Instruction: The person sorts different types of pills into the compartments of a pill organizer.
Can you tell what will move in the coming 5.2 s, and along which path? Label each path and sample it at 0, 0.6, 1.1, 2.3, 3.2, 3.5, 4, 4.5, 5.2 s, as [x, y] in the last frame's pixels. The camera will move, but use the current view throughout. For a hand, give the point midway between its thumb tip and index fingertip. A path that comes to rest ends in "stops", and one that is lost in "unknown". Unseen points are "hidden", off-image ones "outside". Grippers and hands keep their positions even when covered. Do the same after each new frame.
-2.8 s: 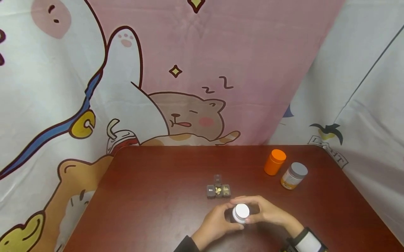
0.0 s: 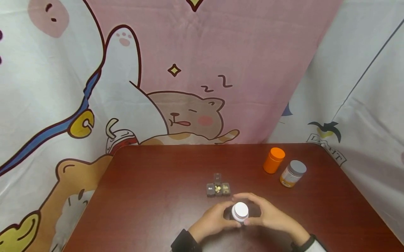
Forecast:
small white bottle with dark label: [239, 215] [238, 214] [238, 213] [238, 214] [237, 211] [243, 199] [248, 166] [250, 163] [251, 162]
white bottle cap: [241, 209] [240, 209] [241, 209] [240, 209] [241, 207] [247, 191] [252, 158] stops
left hand: [239, 217] [238, 218] [239, 219] [239, 218] [239, 216] [235, 213] [231, 215] [228, 214] [209, 195]
right hand: [237, 211] [236, 213] [235, 215] [236, 212] [236, 210] [243, 192] [250, 159] [250, 156] [220, 176]

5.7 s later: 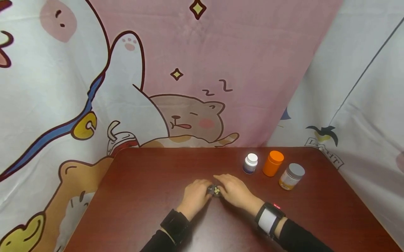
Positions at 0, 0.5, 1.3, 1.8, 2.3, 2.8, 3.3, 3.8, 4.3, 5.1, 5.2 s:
orange pill bottle: [273, 165] [273, 165] [273, 165] [273, 165] [273, 165] [273, 165] [269, 166] [269, 167] [255, 191] [222, 217] [222, 218]
orange bottle cap: [276, 156] [276, 156] [276, 156] [276, 156] [276, 156] [276, 156] [272, 157] [274, 157] [260, 182] [225, 212] [225, 214]
left hand: [210, 193] [211, 195] [210, 192] [211, 190] [209, 178] [200, 193] [205, 215] [206, 218] [210, 219] [229, 218] [230, 219]
right hand: [216, 183] [219, 199] [222, 202] [222, 203] [222, 200] [238, 185] [271, 159] [272, 158] [255, 183] [219, 215] [218, 217]

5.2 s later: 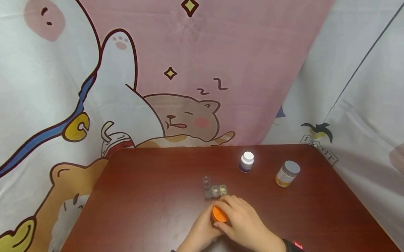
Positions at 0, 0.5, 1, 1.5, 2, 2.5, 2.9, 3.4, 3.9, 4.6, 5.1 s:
right hand: [214, 217] [215, 216] [216, 218] [216, 216] [226, 220] [216, 218] [213, 216] [226, 224] [216, 217] [219, 217] [224, 221]

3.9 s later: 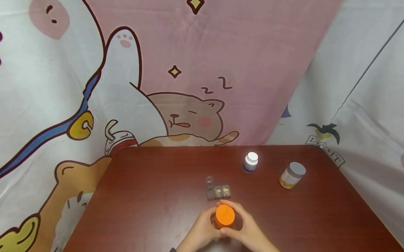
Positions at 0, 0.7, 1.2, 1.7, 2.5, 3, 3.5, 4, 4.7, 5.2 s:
orange bottle cap: [225, 214] [226, 214] [225, 214] [224, 215] [224, 214] [224, 215] [224, 212] [252, 217] [276, 216] [277, 217]
right hand: [220, 218] [223, 219] [227, 222] [214, 219] [226, 220] [215, 217] [219, 215] [247, 222] [274, 222] [274, 223]

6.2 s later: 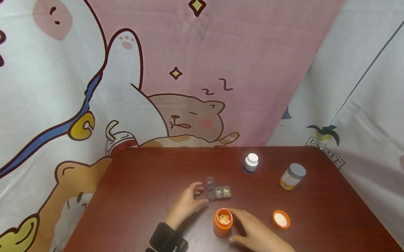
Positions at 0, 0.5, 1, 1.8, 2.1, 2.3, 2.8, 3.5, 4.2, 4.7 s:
gray translucent pill organizer: [218, 193] [218, 193] [218, 193] [211, 193] stops
orange pill bottle: [223, 223] [222, 223] [227, 214] [226, 191] [225, 191] [224, 191] [221, 191] [219, 191] [220, 191] [224, 192]
right hand: [227, 228] [219, 227] [224, 220] [225, 193] [224, 193] [223, 193] [222, 192] [221, 191] [221, 191] [224, 193]

